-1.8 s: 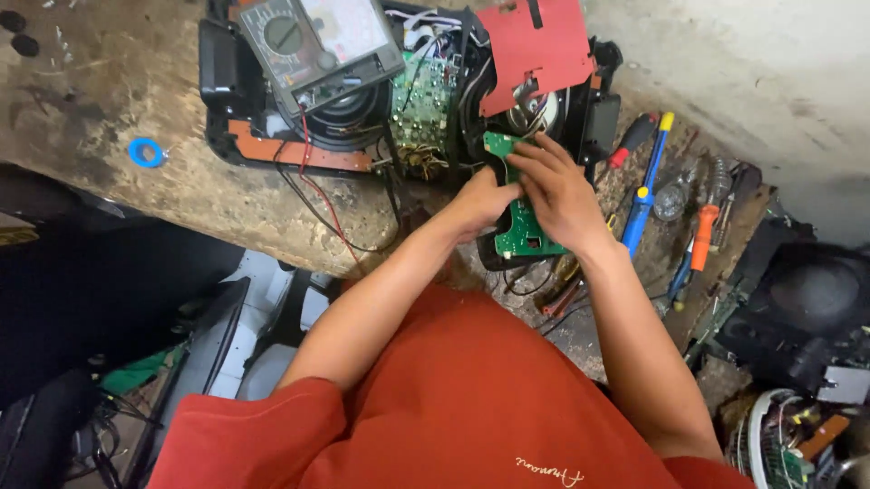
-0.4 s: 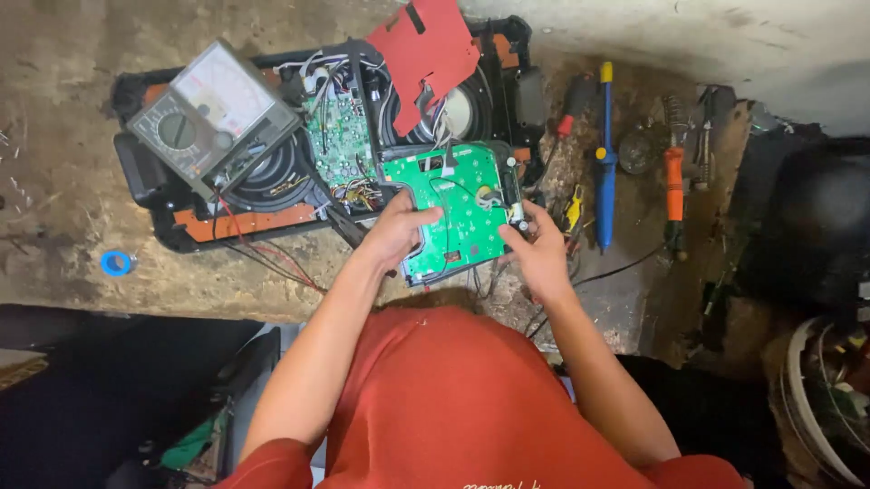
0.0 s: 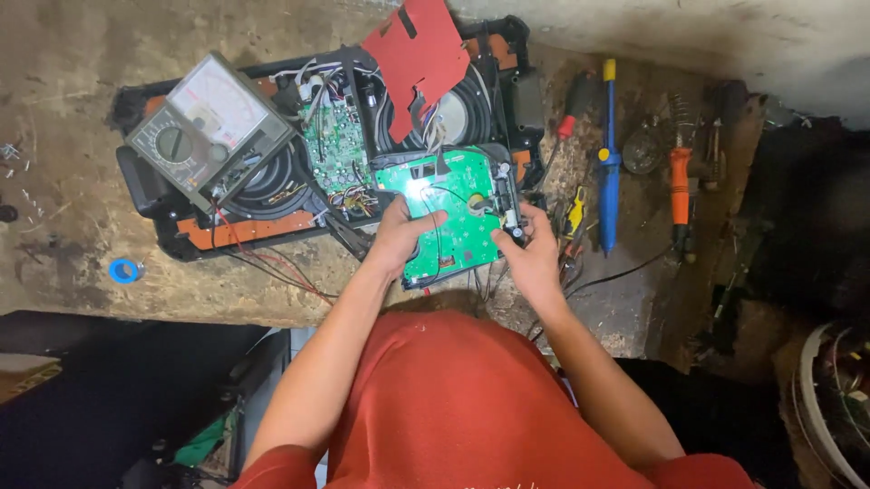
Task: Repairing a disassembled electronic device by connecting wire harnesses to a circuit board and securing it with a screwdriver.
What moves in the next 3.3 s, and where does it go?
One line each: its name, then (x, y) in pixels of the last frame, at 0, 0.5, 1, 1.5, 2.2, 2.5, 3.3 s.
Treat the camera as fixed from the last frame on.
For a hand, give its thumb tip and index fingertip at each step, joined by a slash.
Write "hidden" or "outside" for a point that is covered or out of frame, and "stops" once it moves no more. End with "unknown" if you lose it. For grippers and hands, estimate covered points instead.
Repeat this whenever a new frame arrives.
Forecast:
left hand: (446, 212)/(421, 204) (430, 220)/(415, 198) (442, 215)/(426, 198) (415, 213)/(410, 204) (424, 206)/(413, 208) (431, 204)/(402, 199) (424, 204)/(409, 205)
right hand: (494, 230)/(519, 208) (485, 177)/(509, 165) (482, 178)/(511, 165) (478, 178)/(507, 168) (482, 179)/(506, 156) (447, 181)/(427, 175) (431, 186)/(432, 184)

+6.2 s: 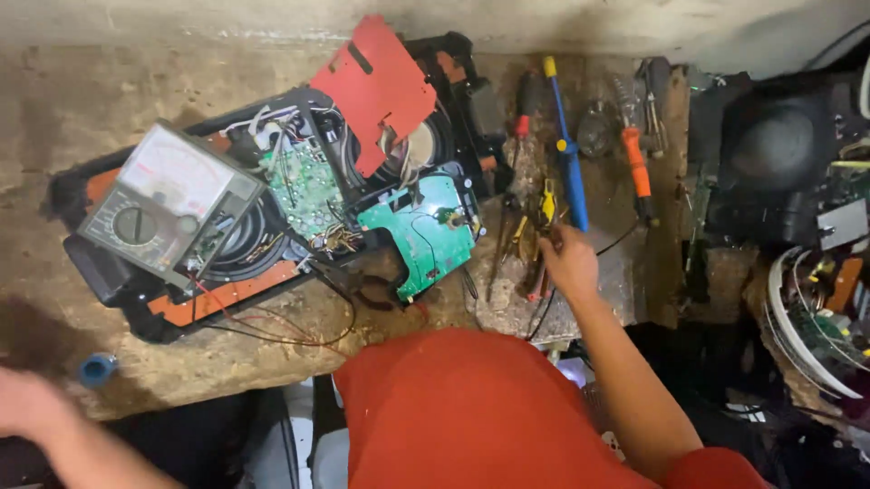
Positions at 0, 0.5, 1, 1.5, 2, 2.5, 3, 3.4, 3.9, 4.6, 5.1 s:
green circuit board on black panel: (427, 234) (427, 234) (427, 234) (427, 234) (429, 247) (419, 244) (435, 238) (460, 240) (458, 241) (461, 233) (462, 231)
yellow and black screwdriver: (548, 204) (593, 204) (503, 284) (500, 283) (506, 246) (533, 213) (559, 221) (573, 220) (544, 232) stops
right hand: (544, 240)/(555, 231) (579, 218)/(602, 209) (511, 309)/(512, 276) (508, 304)/(507, 271) (508, 270)/(503, 236) (533, 230)/(537, 198) (556, 239)/(565, 213) (570, 239)/(579, 216) (542, 259)/(555, 231) (472, 272)/(482, 243) (474, 274)/(479, 245)

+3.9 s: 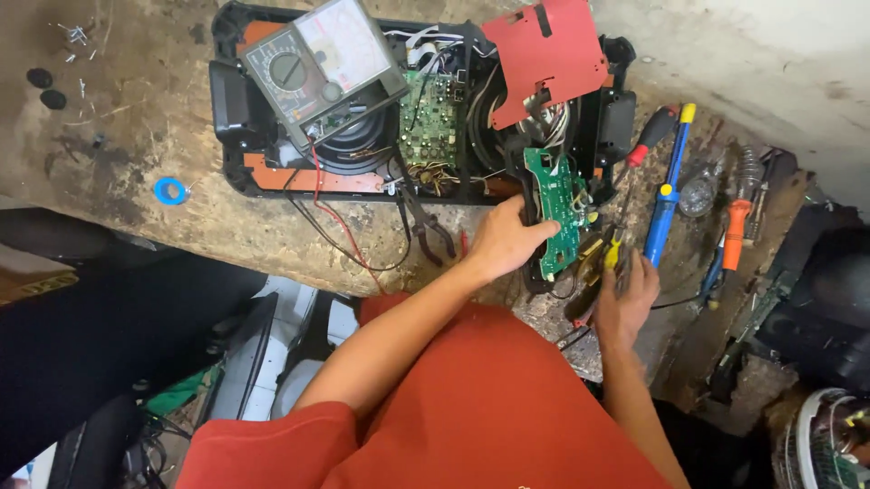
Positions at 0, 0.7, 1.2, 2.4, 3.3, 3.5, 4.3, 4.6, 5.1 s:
green circuit board on black panel: (557, 211) (563, 206) (565, 204) (566, 207) (558, 212) (536, 212) (528, 203) (517, 207) (508, 206)
left hand: (561, 230)/(536, 230) (572, 205)/(543, 223) (494, 169)/(493, 167) (493, 177)/(493, 175) (497, 171)/(497, 169) (474, 198)/(467, 191) (523, 239)/(524, 245) (484, 228)/(458, 219) (499, 221)/(478, 215)
right hand: (607, 273)/(633, 251) (550, 250)/(576, 224) (557, 248)/(578, 222) (555, 250)/(578, 223) (542, 253)/(565, 227) (528, 253)/(539, 227) (528, 248)/(530, 235) (539, 204)/(534, 197) (513, 164)/(514, 165)

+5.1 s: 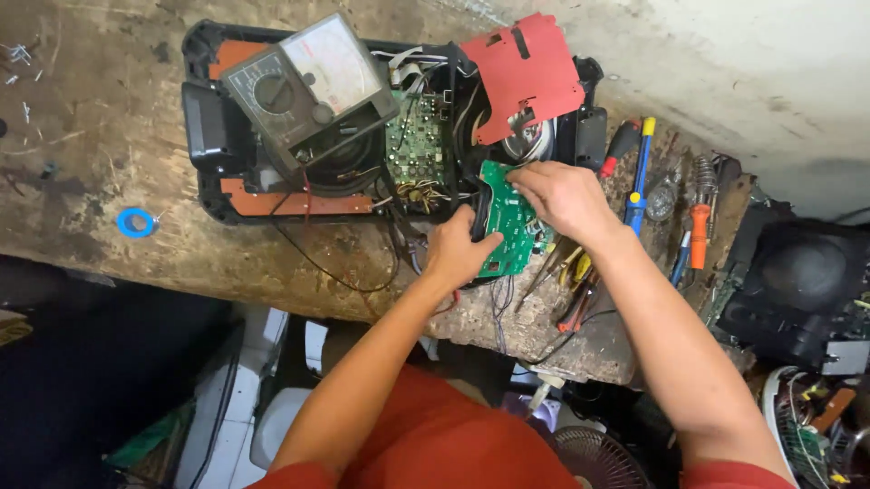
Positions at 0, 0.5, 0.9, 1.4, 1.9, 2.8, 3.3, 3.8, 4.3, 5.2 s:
green circuit board on black panel: (508, 223) (499, 215) (451, 184) (434, 162) (437, 161) (438, 162) (441, 168) (449, 173) stops
yellow and black screwdriver: (585, 265) (585, 265) (585, 265) (585, 265) (585, 265) (585, 265) (585, 265) (587, 259) (616, 251) (551, 166)
left hand: (499, 238)/(476, 232) (494, 232)/(467, 224) (444, 209)/(417, 197) (428, 182)/(402, 172) (433, 181)/(404, 171) (434, 185)/(410, 171) (431, 183)/(409, 148) (451, 163)/(415, 144) stops
right hand: (514, 183)/(514, 183) (510, 184)/(510, 187) (479, 156)/(470, 149) (457, 136)/(456, 123) (457, 135)/(459, 122) (463, 131)/(466, 132) (533, 142)/(536, 125) (578, 277)/(592, 275) (618, 263)/(632, 269) (568, 170)/(572, 162)

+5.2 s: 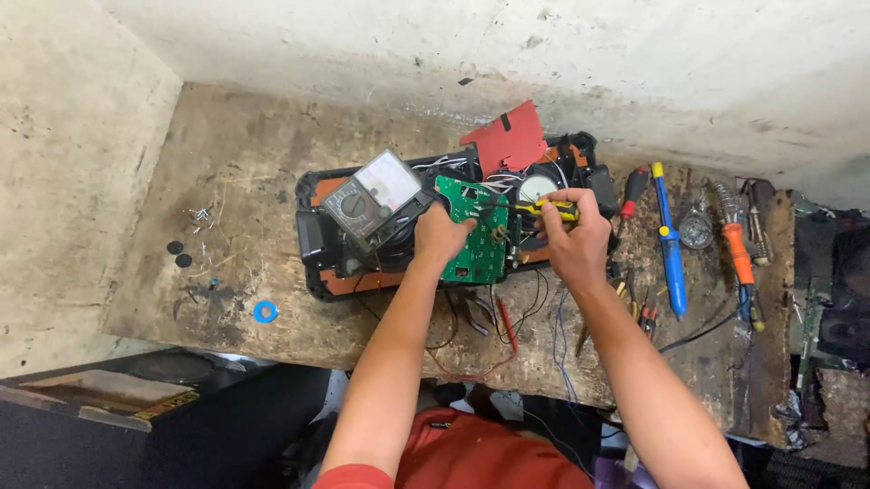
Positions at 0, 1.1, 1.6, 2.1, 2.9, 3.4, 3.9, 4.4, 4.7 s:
yellow and black screwdriver: (546, 208) (540, 181) (529, 181) (536, 177) (508, 173) (513, 181) (502, 193) (506, 187) (520, 179)
right hand: (551, 205)/(553, 199) (523, 179)/(538, 185) (515, 177)/(536, 169) (520, 179)/(534, 161) (503, 170)/(521, 158) (502, 188)/(518, 169) (504, 172)/(515, 171) (509, 173)/(520, 167) (508, 186)/(521, 184)

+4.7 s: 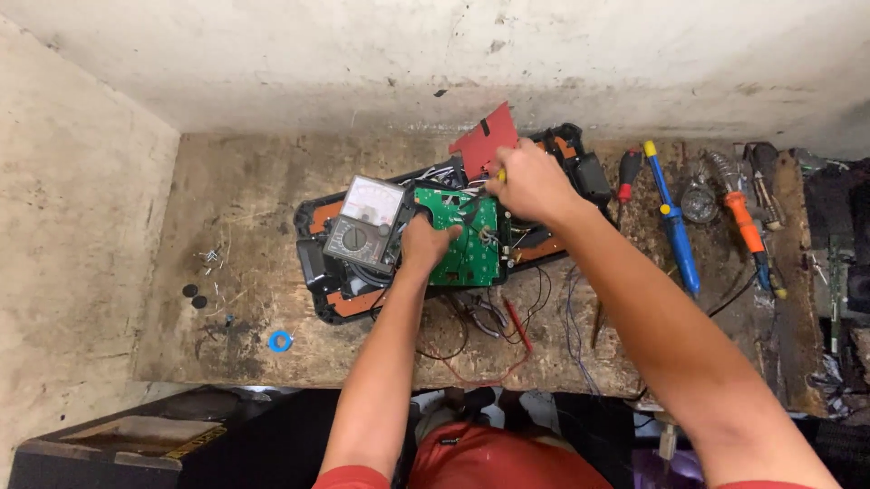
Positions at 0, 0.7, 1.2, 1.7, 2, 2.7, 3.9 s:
yellow and black screwdriver: (498, 179) (492, 192) (482, 202) (471, 205) (487, 200) (486, 195) (557, 195)
right hand: (490, 188)/(502, 183) (501, 200)/(510, 197) (496, 197)/(509, 200) (490, 203)/(490, 204) (496, 194)/(504, 201) (497, 201)/(498, 203) (558, 207)/(558, 193)

